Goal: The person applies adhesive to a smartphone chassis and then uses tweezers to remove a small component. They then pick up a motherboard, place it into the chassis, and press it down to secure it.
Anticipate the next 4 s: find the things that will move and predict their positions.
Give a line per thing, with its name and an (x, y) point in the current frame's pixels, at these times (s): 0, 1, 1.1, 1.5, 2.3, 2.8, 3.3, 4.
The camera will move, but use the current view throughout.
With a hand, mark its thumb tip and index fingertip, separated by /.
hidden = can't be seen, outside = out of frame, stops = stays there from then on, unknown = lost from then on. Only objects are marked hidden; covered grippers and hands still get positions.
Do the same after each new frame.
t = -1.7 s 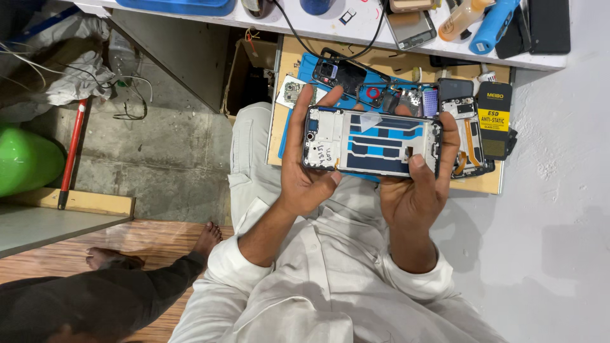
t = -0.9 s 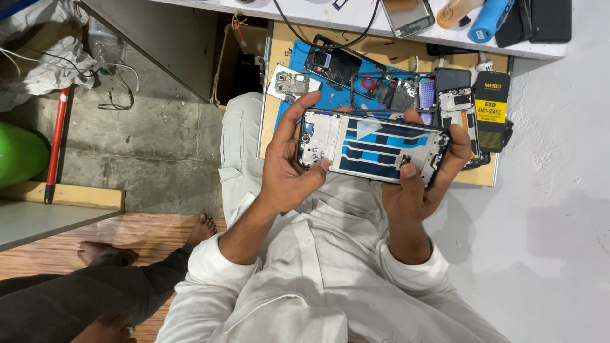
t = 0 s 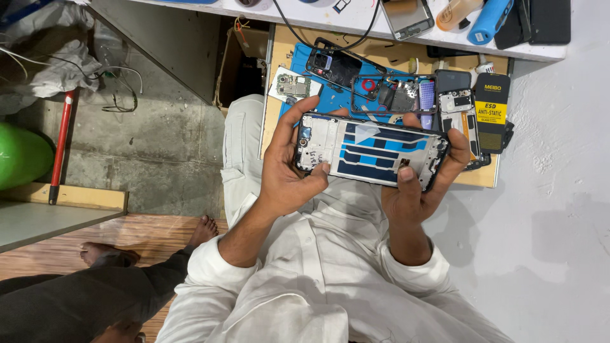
smartphone chassis with blue strips and handwriting: (371, 151) (364, 147) (364, 147) (363, 147) (368, 148) (367, 155) (363, 156) (302, 150)
left hand: (327, 167)/(315, 97) (312, 172)/(305, 94) (311, 174)/(306, 93) (322, 169)/(305, 94) (316, 173)/(306, 92) (320, 168)/(307, 94) (318, 167)/(303, 94) (264, 156)/(257, 116)
right hand: (404, 164)/(453, 134) (399, 158)/(436, 127) (399, 158)/(436, 128) (399, 160)/(438, 127) (400, 164)/(446, 136) (396, 177)/(446, 152) (391, 176)/(439, 151) (340, 171)/(347, 139)

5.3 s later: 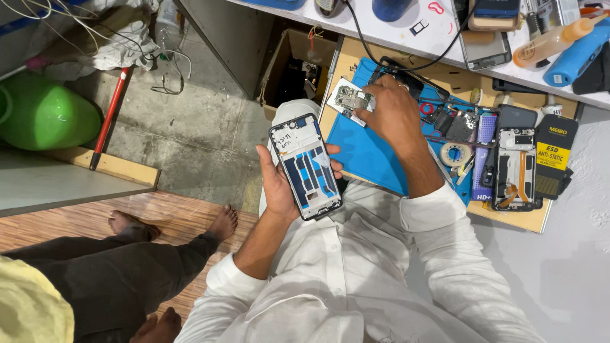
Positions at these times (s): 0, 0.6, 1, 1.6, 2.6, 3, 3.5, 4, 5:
smartphone chassis with blue strips and handwriting: (306, 167) (322, 177) (345, 197) (348, 202) (347, 204) (346, 203) (309, 175) (311, 174) (339, 183)
small green motherboard: (352, 99) (352, 99) (352, 99) (352, 99) (352, 99) (352, 99) (352, 99) (361, 102) (445, 151)
left hand: (254, 147)/(319, 132) (274, 147)/(343, 145) (307, 158)/(368, 176) (315, 161)/(372, 179) (315, 164)/(371, 184) (314, 164)/(371, 180) (272, 149)/(323, 144) (276, 147)/(325, 141) (300, 147)/(361, 152)
right hand: (357, 116)/(365, 90) (364, 127)/(367, 108) (352, 155)/(352, 144) (353, 154)/(355, 147) (351, 152)/(355, 151) (354, 151)/(355, 146) (361, 121)/(370, 92) (364, 118)/(372, 92) (460, 166)/(431, 143)

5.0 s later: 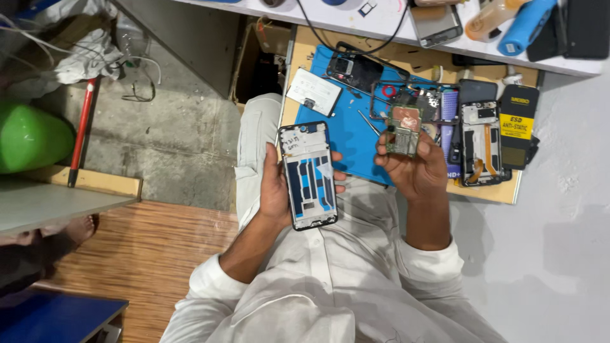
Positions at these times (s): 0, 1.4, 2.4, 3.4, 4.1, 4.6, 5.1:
smartphone chassis with blue strips and handwriting: (309, 176) (307, 186) (313, 195) (326, 210) (327, 211) (327, 213) (327, 216)
small green motherboard: (404, 131) (345, 143) stops
long metal tweezers: (370, 124) (385, 138) (401, 151) (425, 173) (413, 196) (405, 199) (391, 213)
left hand: (264, 145)/(327, 142) (259, 156)/(304, 125) (275, 155)/(319, 132) (295, 168)/(342, 151) stops
right hand: (424, 143)/(395, 124) (398, 154)/(403, 147) (409, 166)/(409, 168) (371, 176)/(385, 162) (355, 183)/(369, 172) (348, 185)/(363, 177) (344, 195)/(357, 187)

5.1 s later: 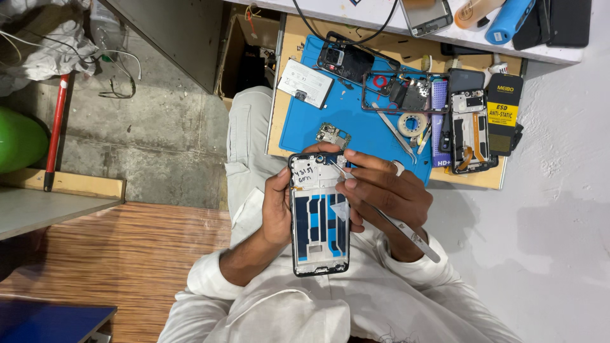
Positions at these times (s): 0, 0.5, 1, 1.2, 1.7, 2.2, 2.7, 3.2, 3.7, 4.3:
smartphone chassis with blue strips and handwriting: (319, 213) (320, 215) (319, 215) (319, 213) (319, 211) (278, 180) (271, 176) (273, 178) (291, 186) (305, 195)
small green motherboard: (334, 135) (334, 135) (334, 135) (334, 135) (334, 135) (334, 135) (334, 135) (332, 142) (348, 138) (294, 162)
long metal tweezers: (386, 212) (391, 202) (406, 193) hidden (368, 167) (377, 121) (369, 124) (342, 120) stops
left hand: (287, 166)/(335, 149) (290, 167)/(338, 151) (286, 164)/(335, 149) (286, 164)/(335, 146) (291, 165)/(336, 157) (236, 149)/(272, 119) (228, 145)/(265, 114) (227, 146)/(265, 113) (251, 148)/(291, 122) (271, 154)/(313, 133)
right hand: (337, 191)/(349, 184) (342, 185)/(352, 180) (367, 178)/(368, 161) (396, 183)/(381, 161) (339, 153)/(342, 147) (368, 134)/(377, 123) (376, 132)/(383, 129) (336, 156)/(344, 132) (357, 155)/(367, 133) (321, 176)/(315, 161)

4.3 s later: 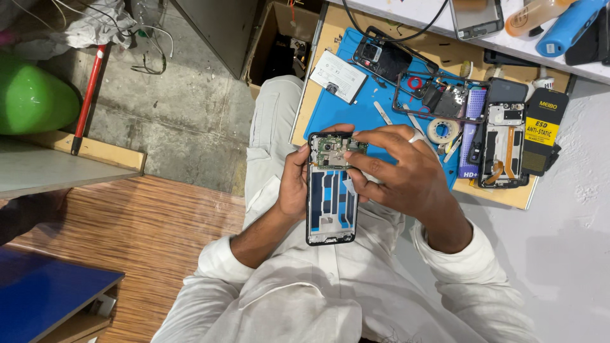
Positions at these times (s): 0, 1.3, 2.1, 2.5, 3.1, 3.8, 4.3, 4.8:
small green motherboard: (336, 152) (336, 155) (337, 160) (345, 144) (401, 120) (368, 155) (344, 157) (340, 157)
left hand: (306, 143)/(350, 128) (304, 142)/(352, 136) (299, 147)/(355, 141) (303, 144)/(364, 152) (304, 142)/(357, 135) stops
right hand: (352, 172)/(350, 156) (349, 172)/(341, 160) (348, 179)/(344, 166) (366, 155)/(363, 146) (423, 126)/(402, 117) (376, 186)/(383, 164) (349, 182)/(349, 171) (348, 184)/(348, 170)

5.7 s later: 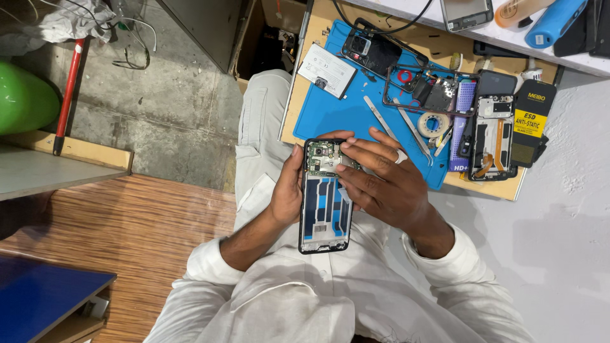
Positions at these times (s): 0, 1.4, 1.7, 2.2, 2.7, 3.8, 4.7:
left hand: (293, 142)/(346, 135) (293, 142)/(346, 136) (293, 142)/(348, 137) (294, 143)/(351, 139) (286, 144)/(351, 141) (285, 151)/(353, 143) (300, 163)/(352, 144)
right hand: (336, 181)/(338, 168) (337, 182)/(329, 173) (336, 184)/(325, 174) (334, 188)/(328, 180) (342, 191)/(325, 175) (342, 195)/(324, 176) (342, 191)/(331, 178)

